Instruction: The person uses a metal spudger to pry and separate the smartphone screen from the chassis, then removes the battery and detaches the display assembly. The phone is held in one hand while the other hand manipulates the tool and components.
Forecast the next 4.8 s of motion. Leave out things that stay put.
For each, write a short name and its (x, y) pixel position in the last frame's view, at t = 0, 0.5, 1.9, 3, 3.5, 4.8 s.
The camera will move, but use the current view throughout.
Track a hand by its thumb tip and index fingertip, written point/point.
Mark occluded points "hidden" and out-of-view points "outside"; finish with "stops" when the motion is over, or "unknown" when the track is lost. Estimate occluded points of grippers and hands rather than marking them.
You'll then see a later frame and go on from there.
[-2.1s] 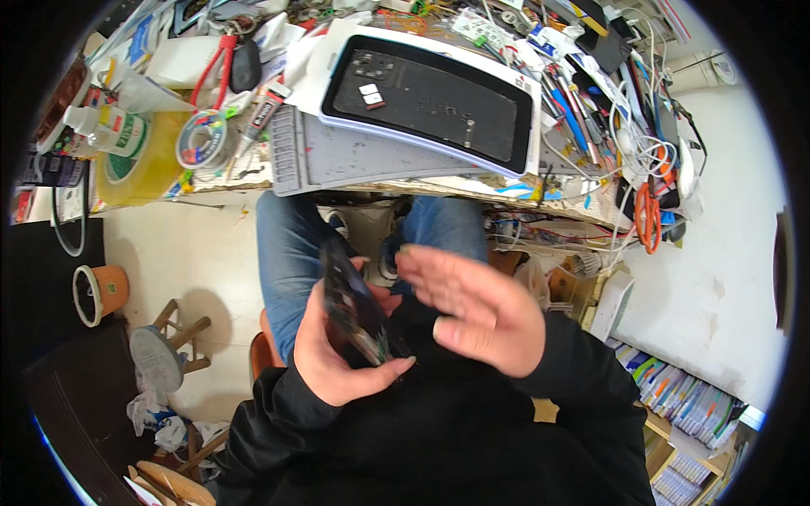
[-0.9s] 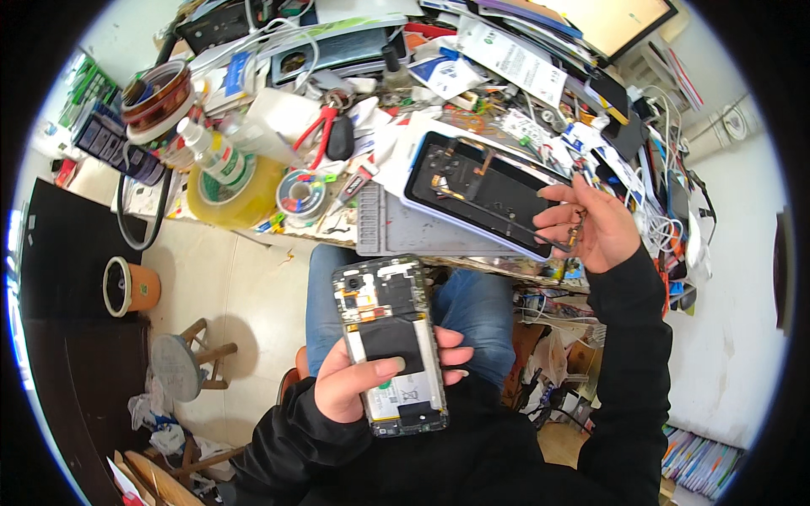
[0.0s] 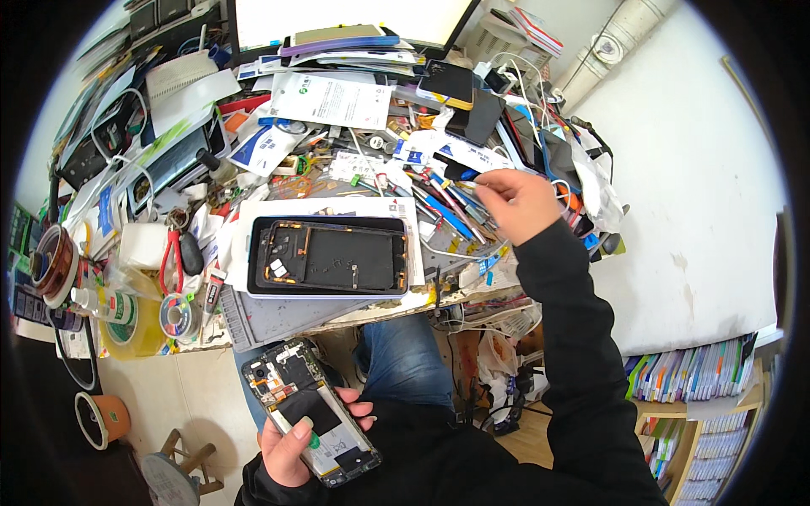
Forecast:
opened smartphone body: (310, 411) (314, 410) (335, 410) (337, 323) (347, 305) (331, 278)
silver precision screwdriver: (468, 187) (451, 188) (340, 389) (400, 213) (404, 220) (423, 217)
motherboard cover plate with black sheet: (291, 374) (297, 372) (323, 371) (328, 275) (338, 264) (321, 233)
phone battery with green pull tab: (324, 435) (329, 433) (345, 428) (349, 351) (357, 331) (343, 305)
left hand: (302, 422)/(329, 383) (315, 423)/(335, 381) (369, 439)/(351, 379) (340, 306)/(359, 283) (350, 310)/(367, 284) (332, 268)/(338, 236)
right hand: (478, 192)/(479, 182) (462, 202)/(470, 199) (385, 393)/(362, 387) (398, 228)/(370, 145) (406, 242)/(379, 158) (449, 219)/(422, 176)

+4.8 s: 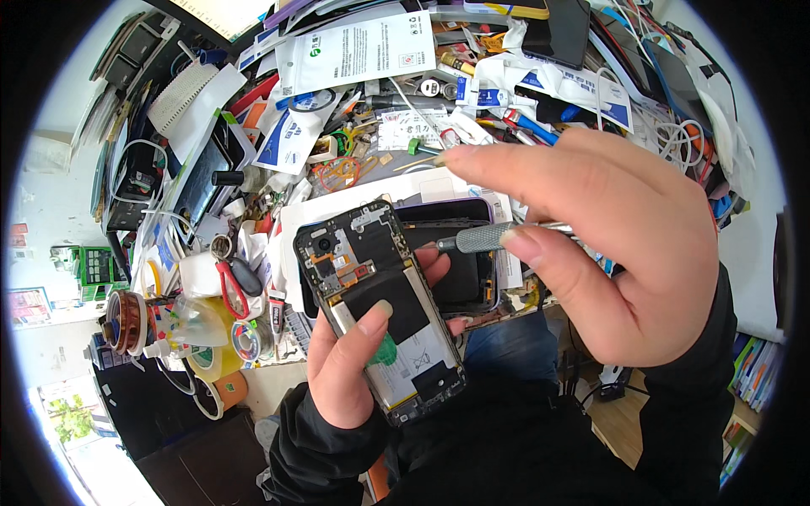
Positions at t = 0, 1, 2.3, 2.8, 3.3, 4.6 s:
opened smartphone body: (383, 312) (396, 357) (398, 363) (397, 359) (395, 357) (317, 298)
silver precision screwdriver: (496, 237) (473, 289) (468, 285) (459, 295) (462, 285) (517, 148)
motherboard cover plate with black sheet: (363, 253) (384, 300) (388, 309) (387, 305) (385, 303) (312, 261)
phone battery with green pull tab: (401, 347) (411, 390) (409, 398) (411, 393) (410, 390) (326, 332)
left hand: (377, 310)/(393, 242) (410, 374)/(418, 298) (408, 365)/(416, 309) (407, 358)/(414, 304) (407, 357)/(413, 302) (351, 334)/(325, 258)
right hand: (542, 228)/(482, 165) (524, 269)/(447, 203) (481, 301)/(394, 226) (475, 316)/(394, 223) (473, 281)/(410, 212) (533, 152)/(520, 128)

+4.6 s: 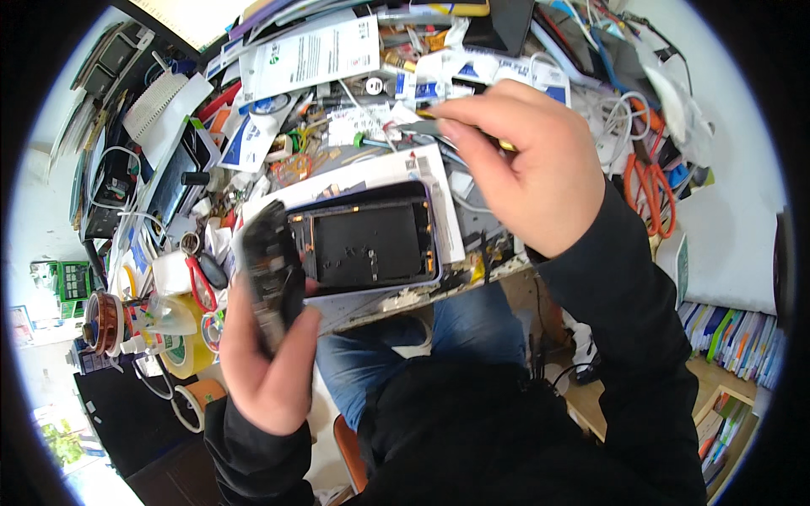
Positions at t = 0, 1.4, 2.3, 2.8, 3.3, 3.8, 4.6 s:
opened smartphone body: (272, 278) (352, 417) (352, 402) (352, 398) (360, 402) (368, 411) (307, 380)
motherboard cover plate with black sheet: (268, 247) (318, 329) (361, 203) stops
phone battery with green pull tab: (281, 310) (359, 435) (362, 422) (364, 417) (370, 422) (374, 429) (328, 396)
left hand: (303, 310)/(279, 242) (347, 430)/(367, 359) (258, 386)/(343, 338) (261, 395)/(347, 339) (264, 397)/(359, 335) (274, 397)/(375, 341) (255, 423)/(301, 341)
right hand: (461, 131)/(447, 111) (344, 344)/(328, 324) (385, 394)/(354, 386) (385, 371)/(364, 364) (374, 391)/(336, 392) (375, 386)/(350, 384) (356, 423)/(339, 398)

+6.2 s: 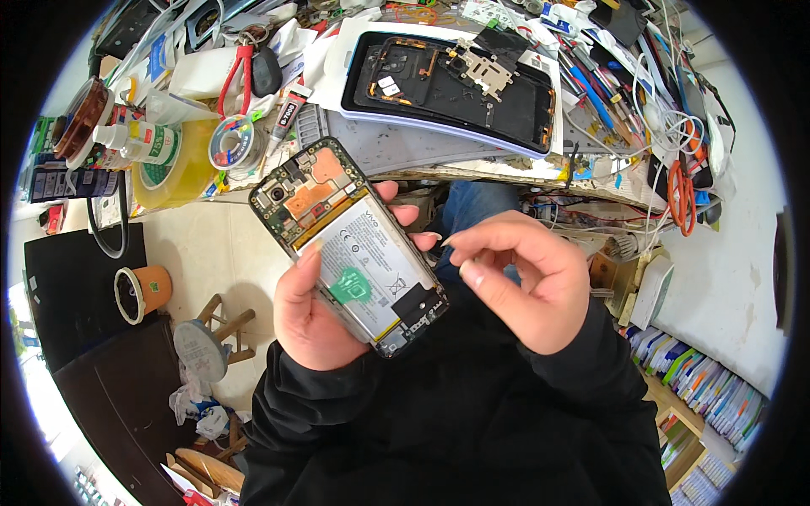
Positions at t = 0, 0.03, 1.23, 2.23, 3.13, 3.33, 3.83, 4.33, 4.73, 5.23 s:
opened smartphone body: (348, 245) (349, 245) (407, 324) (356, 339) (338, 314) (328, 304) (332, 292) (358, 270) (371, 268) (312, 273)
phone battery with green pull tab: (361, 266) (361, 265) (416, 335) (457, 305) (542, 101) (492, 66) (466, 79) stops
left hand: (297, 250)/(382, 185) (292, 250)/(382, 185) (411, 357)/(416, 278) (279, 371)/(392, 265) (236, 311)/(381, 247) (231, 303)/(363, 231) (230, 297)/(367, 215) (299, 312)/(384, 223) (303, 316)/(363, 227) (220, 316)/(351, 217)
right hand: (466, 270)/(450, 238) (467, 275)/(451, 243) (404, 384)/(419, 388) (489, 320)/(514, 323) (590, 145)/(566, 104) (547, 96)/(507, 63) (505, 110)/(467, 83) (355, 343)/(387, 314) (371, 317)/(397, 328) (355, 293)/(372, 304)

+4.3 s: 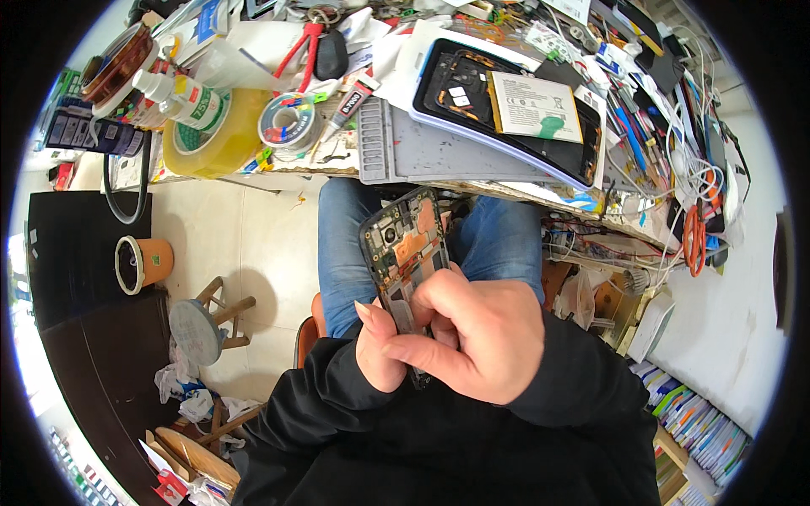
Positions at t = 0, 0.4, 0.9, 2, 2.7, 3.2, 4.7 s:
opened smartphone body: (408, 272) (419, 272) (366, 269) (366, 258) (383, 274) (385, 272) (407, 278)
left hand: (352, 308)/(430, 229) (345, 313)/(411, 230) (261, 303)/(406, 218) (320, 258)/(397, 214) (384, 297)/(382, 200) (419, 296)/(422, 224) (440, 300)/(448, 277)
right hand: (394, 346)/(431, 320) (417, 321)/(442, 334) (413, 296)/(427, 308) (431, 290)/(430, 291) (476, 285)/(469, 261) (476, 306)/(477, 233) (436, 276)/(393, 241)

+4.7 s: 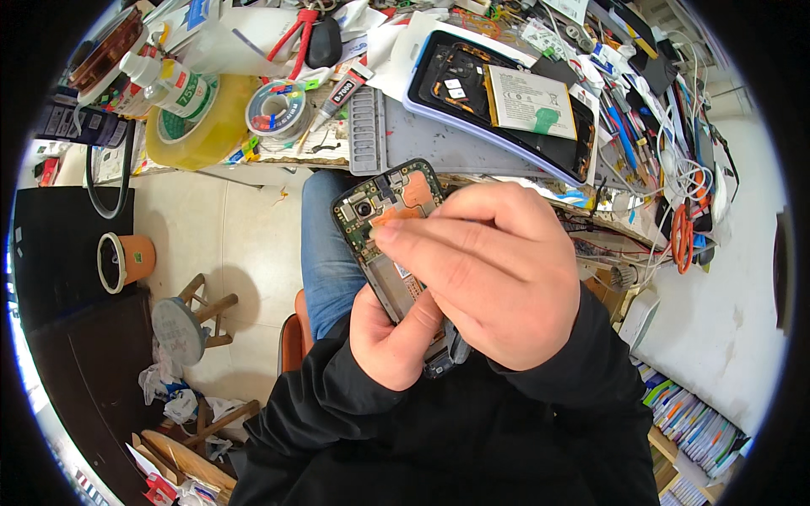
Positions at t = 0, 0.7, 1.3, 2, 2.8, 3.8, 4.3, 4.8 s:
opened smartphone body: (397, 273) (389, 255) (385, 248) (371, 263) (369, 261) (418, 240) stops
left hand: (432, 296)/(440, 272) (288, 244)/(440, 218) (290, 242)/(407, 194) (263, 252)/(411, 194) (263, 247)/(414, 182) (381, 248)/(379, 204) (399, 271)/(372, 203) (424, 301)/(362, 207)
right hand: (430, 270)/(388, 234) (447, 357)/(442, 369) (458, 395)/(459, 397) (429, 399)/(417, 385) (430, 427)/(421, 416) (469, 333)/(459, 269) (464, 331)/(454, 269) (462, 329)/(455, 275)

